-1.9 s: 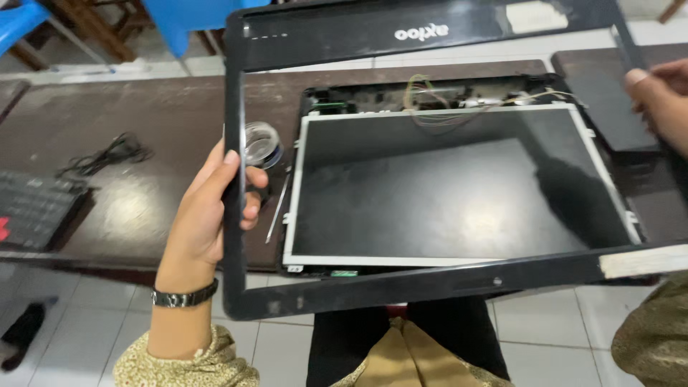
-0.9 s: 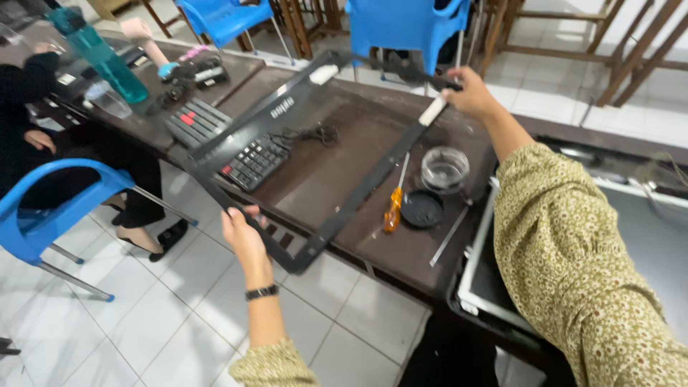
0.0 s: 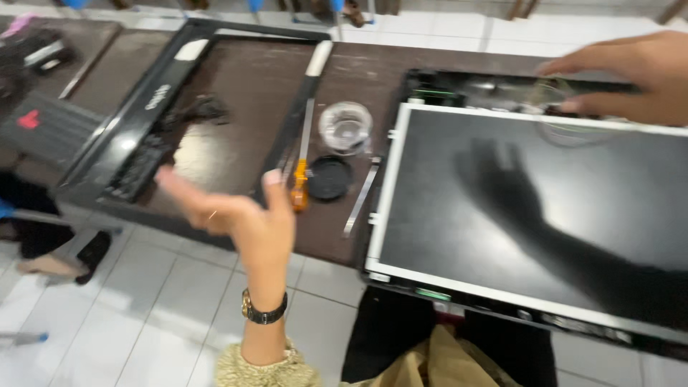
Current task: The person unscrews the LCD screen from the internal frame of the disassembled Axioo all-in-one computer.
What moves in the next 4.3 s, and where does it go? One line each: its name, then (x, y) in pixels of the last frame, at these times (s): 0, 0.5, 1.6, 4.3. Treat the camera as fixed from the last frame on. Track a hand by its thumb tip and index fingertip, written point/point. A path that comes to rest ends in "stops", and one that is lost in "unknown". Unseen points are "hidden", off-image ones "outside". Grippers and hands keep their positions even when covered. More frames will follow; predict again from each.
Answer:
bundle of thin internal wires: (570, 108) (607, 125) (582, 118) (512, 100)
left hand: (268, 172)/(170, 181) (592, 138)/(622, 122) (544, 120)/(540, 115) (335, 225)/(338, 225)
right hand: (568, 108)/(541, 71) outside (683, 135)/(659, 138) (565, 309)/(610, 346)

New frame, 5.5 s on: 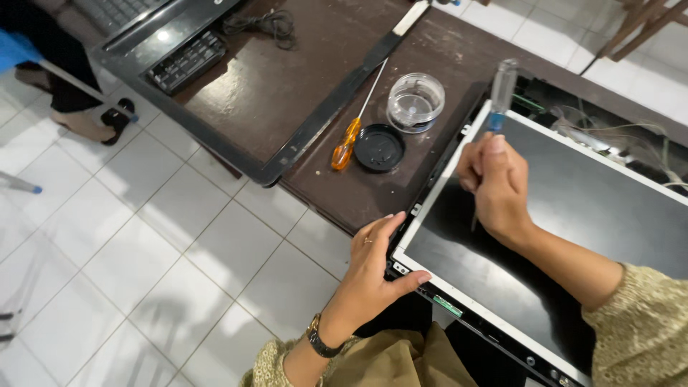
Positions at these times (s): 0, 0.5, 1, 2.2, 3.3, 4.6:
orange-handled screwdriver: (357, 121) (357, 121) (357, 121) (357, 121) (357, 121) (452, 174)
clear and blue handled screwdriver: (495, 129) (525, 131) (509, 167) (485, 135) (432, 167) (421, 207)
left hand: (425, 278)/(403, 217) (429, 309)/(404, 213) (428, 310)/(400, 214) (432, 190)/(424, 197) (401, 200)/(385, 195) (398, 250)/(400, 240)
right hand: (498, 141)/(479, 173) (460, 151)/(489, 143) (441, 189)/(455, 165) (462, 136)/(439, 148) (452, 160)/(462, 115) (460, 156)/(503, 101)

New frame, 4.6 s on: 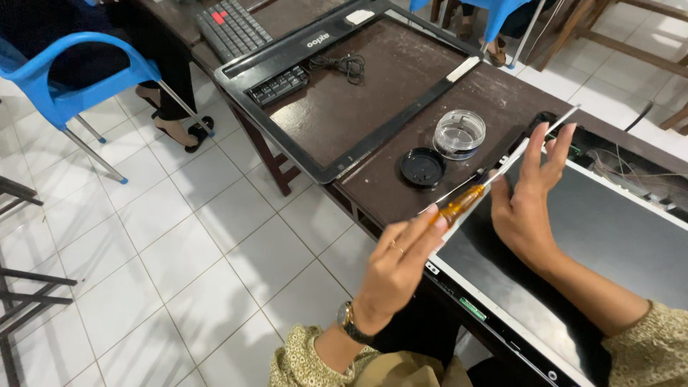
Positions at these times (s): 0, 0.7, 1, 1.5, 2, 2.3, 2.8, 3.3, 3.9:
orange-handled screwdriver: (492, 181) (602, 185) (555, 162) (556, 160) (557, 156) (533, 145) (521, 138) (529, 110) (542, 150)
left hand: (439, 237)/(442, 221) (464, 267)/(423, 208) (462, 275)/(433, 214) (461, 273)/(439, 219) (460, 272)/(439, 220) (460, 274)/(436, 220) (540, 182)/(502, 90) (574, 117)/(563, 49) (559, 138)/(615, 130)
right hand: (501, 175)/(542, 127) (514, 178)/(493, 185) (481, 196)/(473, 204) (481, 194)/(472, 203) (482, 195)/(471, 201) (463, 196)/(467, 201) (476, 203)/(470, 207) (469, 194)/(472, 206) (469, 205)/(461, 212)

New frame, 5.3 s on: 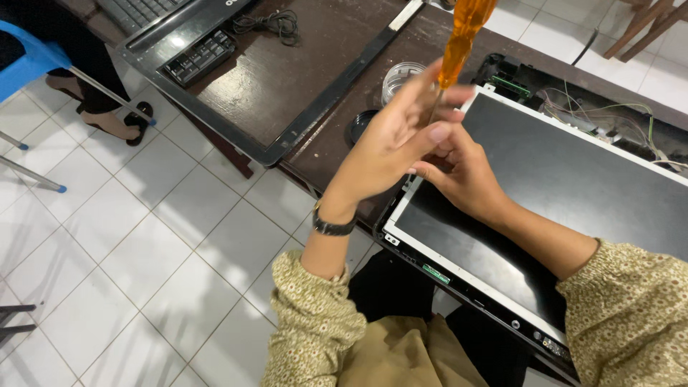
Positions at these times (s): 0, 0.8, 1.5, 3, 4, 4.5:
orange-handled screwdriver: (451, 70) (426, 91) (426, 89) (430, 89) (423, 89) (427, 95)
left hand: (444, 129)/(444, 62) (419, 151)/(434, 136) (437, 158)/(432, 142) (429, 155)/(411, 144) (419, 160)/(413, 144) (423, 162)/(412, 149)
right hand: (412, 169)/(422, 142) (410, 171)/(406, 168) stops

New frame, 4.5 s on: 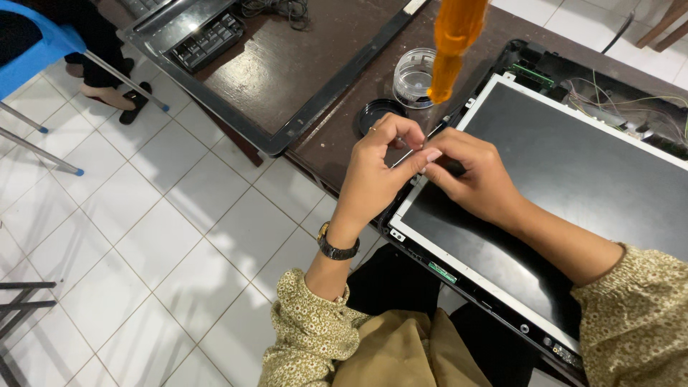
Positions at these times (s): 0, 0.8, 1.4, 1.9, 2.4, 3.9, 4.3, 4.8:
orange-handled screwdriver: (443, 81) (457, 80) (479, 80) (471, 56) (509, 52) (463, 71) (465, 70) (495, 72)
left hand: (435, 153)/(424, 139) (424, 150)/(436, 140) (441, 151)/(444, 139) (417, 183)/(413, 137) (420, 172)/(419, 155) (414, 185)/(414, 159) (424, 181)/(424, 165) (429, 183)/(427, 168)
right hand: (419, 162)/(419, 161) (415, 170)/(426, 167) (418, 168)/(425, 164) (425, 153)/(416, 148) (434, 143)/(423, 138) (420, 160)/(414, 162) (421, 162)/(420, 168) (425, 160)/(418, 137)

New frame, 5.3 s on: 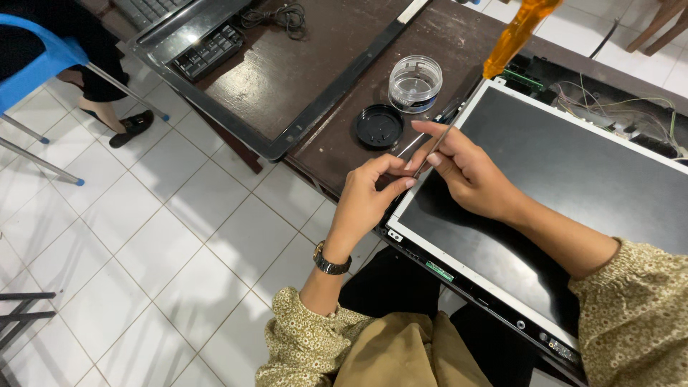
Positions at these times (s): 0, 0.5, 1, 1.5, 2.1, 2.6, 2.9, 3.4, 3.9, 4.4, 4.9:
orange-handled screwdriver: (492, 70) (590, 77) (593, 71) (602, 67) (637, 83) (650, 69) (631, 64) (620, 64) (618, 63) (614, 79) (528, 149)
tiny screw: (415, 177) (418, 92) hidden hidden hidden hidden hidden hidden hidden hidden hidden
left hand: (416, 182)/(414, 170) (419, 96)/(420, 93) (416, 81)/(426, 77) (386, 142)/(402, 137) (420, 75)/(423, 79) (422, 73)/(425, 68) (425, 76)/(424, 72) (426, 75)/(431, 71) (374, 110)/(377, 117) (388, 184)/(385, 151) (417, 259)/(394, 198)
right hand: (431, 156)/(413, 124) (490, 101)/(496, 99) (482, 103)/(486, 98) (486, 103)/(489, 99) (520, 94)/(522, 94) (534, 84)/(539, 80) (523, 86)/(526, 83) (518, 86)/(521, 83) (513, 88)/(517, 87) (499, 99)/(502, 96) (423, 203)/(426, 198)

